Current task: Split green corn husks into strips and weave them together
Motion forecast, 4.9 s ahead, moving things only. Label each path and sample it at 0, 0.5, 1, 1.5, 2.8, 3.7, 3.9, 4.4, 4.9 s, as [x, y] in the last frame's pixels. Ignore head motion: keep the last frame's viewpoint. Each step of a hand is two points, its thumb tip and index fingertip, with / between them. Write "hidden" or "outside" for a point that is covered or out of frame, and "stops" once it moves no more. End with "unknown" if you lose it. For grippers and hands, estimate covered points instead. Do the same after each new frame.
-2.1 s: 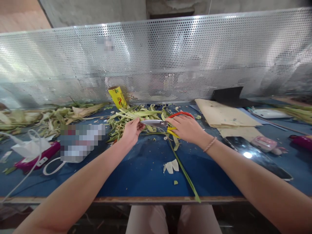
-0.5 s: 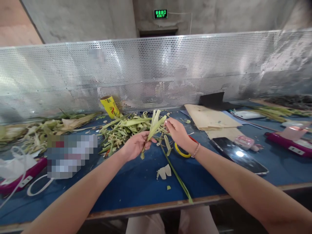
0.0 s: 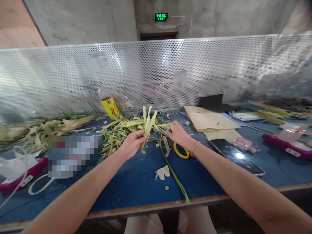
green corn husk split into strips: [147, 129] [151, 132] [154, 130] [150, 135] [140, 139] [146, 141] [147, 140] [144, 140] [141, 135]
left hand: [149, 137]/[150, 132] [153, 143]/[153, 135] [152, 138]/[147, 136] [149, 141]/[151, 137] [137, 135]/[139, 138] [148, 141]/[150, 143] [149, 137]/[150, 142] [143, 135]/[144, 139] [138, 132]/[140, 135]
right hand: [167, 130]/[166, 127] [152, 138]/[151, 138] [157, 131]/[158, 129] [150, 150]/[138, 145] [153, 145]/[149, 142] [152, 140]/[144, 141] [153, 138]/[146, 141] [152, 147]/[144, 148] [148, 148]/[147, 136]

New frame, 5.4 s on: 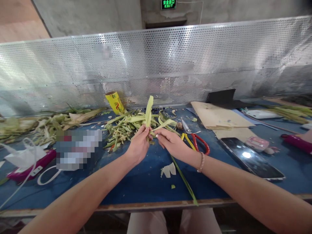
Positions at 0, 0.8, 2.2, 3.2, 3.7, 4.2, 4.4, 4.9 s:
green corn husk split into strips: [149, 127] [159, 130] [156, 130] [157, 130] [157, 136] [156, 133] [155, 132] [154, 135]
left hand: [149, 128]/[149, 130] [155, 135]/[157, 134] [157, 132]/[158, 138] [155, 132]/[156, 137] [158, 135]/[159, 138] [156, 133]/[158, 135] [155, 131]/[156, 135] [155, 131]/[155, 137]
right hand: [157, 136]/[152, 137] [158, 132]/[164, 142] [155, 140]/[157, 135] [157, 131]/[159, 133] [156, 137]/[160, 136] [158, 129]/[159, 135] [156, 131]/[157, 136] [154, 138]/[155, 138]

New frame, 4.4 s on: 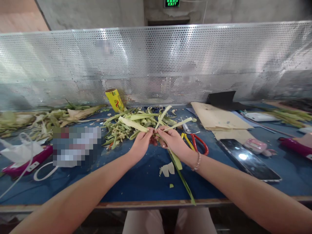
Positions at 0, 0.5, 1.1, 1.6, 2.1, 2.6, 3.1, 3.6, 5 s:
green corn husk split into strips: [155, 131] [154, 133] [156, 131] [152, 132] [147, 131] [150, 130] [158, 138] [149, 134] [150, 133]
left hand: [155, 129]/[156, 134] [155, 129]/[155, 136] [157, 131]/[159, 135] [153, 129]/[152, 135] [151, 128]/[150, 132] [155, 130]/[152, 133] [159, 139]/[158, 139] [152, 124]/[155, 130] [156, 128]/[153, 132]
right hand: [157, 130]/[157, 134] [153, 137]/[155, 136] [158, 130]/[156, 129] [157, 128]/[160, 140] [149, 139]/[149, 144] [158, 138]/[156, 123] [155, 143]/[152, 143] [160, 138]/[154, 139] [151, 152]/[149, 151]

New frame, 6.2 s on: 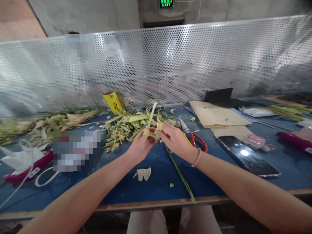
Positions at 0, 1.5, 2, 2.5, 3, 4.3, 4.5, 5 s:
green corn husk split into strips: [152, 132] [155, 136] [154, 136] [154, 135] [153, 134] [153, 138] stops
left hand: [152, 127]/[154, 131] [161, 140]/[161, 141] [159, 139]/[160, 139] [161, 137]/[156, 132] [154, 130]/[154, 132] [161, 136]/[157, 136] [161, 136]/[156, 138] [159, 135]/[159, 132]
right hand: [157, 132]/[152, 131] [157, 134]/[152, 134] [156, 134]/[151, 133] [157, 133]/[153, 132] [156, 134]/[154, 133] [153, 137]/[152, 137] [155, 134]/[158, 137] [158, 131]/[162, 133]

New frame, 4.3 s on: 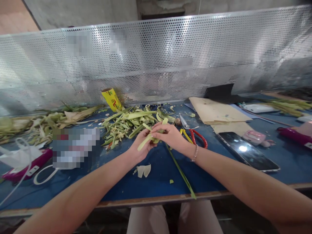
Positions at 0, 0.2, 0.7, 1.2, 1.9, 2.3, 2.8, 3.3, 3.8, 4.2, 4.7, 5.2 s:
green corn husk split into strips: [152, 135] [154, 135] [154, 134] [155, 133] [156, 132] [156, 132] [155, 130] [155, 130] [156, 132] [156, 132] [156, 132] [157, 130]
left hand: [160, 133]/[156, 133] [160, 133]/[156, 135] [159, 132]/[158, 129] [158, 129]/[158, 127] [153, 133]/[155, 130] [156, 132]/[155, 131] [155, 130]/[155, 129] [154, 132]/[154, 130] [156, 133]/[156, 131] [154, 134]/[152, 129] [157, 131]/[153, 131] [157, 133]/[154, 130]
right hand: [152, 134]/[151, 134] [154, 131]/[157, 134] [157, 127]/[161, 130] [161, 121]/[163, 124] [158, 127]/[153, 125] [156, 128]/[157, 128] [159, 129]/[160, 128] [159, 130]/[156, 131] [157, 131]/[156, 135] [157, 130]/[154, 133] [157, 130]/[153, 132] [158, 127]/[152, 130]

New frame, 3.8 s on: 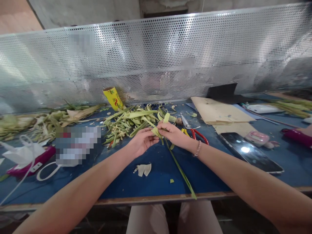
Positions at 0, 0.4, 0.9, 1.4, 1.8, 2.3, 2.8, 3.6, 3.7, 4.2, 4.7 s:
green corn husk split into strips: [157, 131] [157, 132] [157, 131] [158, 129] [160, 128] [161, 131] [155, 133] [153, 128] stops
left hand: [157, 132]/[157, 130] [155, 133]/[153, 129] [158, 131]/[153, 131] [158, 133]/[155, 130] [158, 134]/[154, 127] [160, 145]/[160, 129] [150, 125]/[150, 133] [142, 120]/[143, 128] [140, 119]/[142, 126] [142, 120]/[142, 130] [151, 122]/[151, 128]
right hand: [158, 130]/[157, 135] [158, 129]/[155, 133] [158, 129]/[154, 132] [159, 127]/[153, 130] [161, 122]/[160, 121] [162, 121]/[158, 120] [156, 126]/[150, 125] [160, 124]/[155, 113] [162, 121]/[156, 112] [158, 126]/[152, 123] [157, 130]/[149, 123]

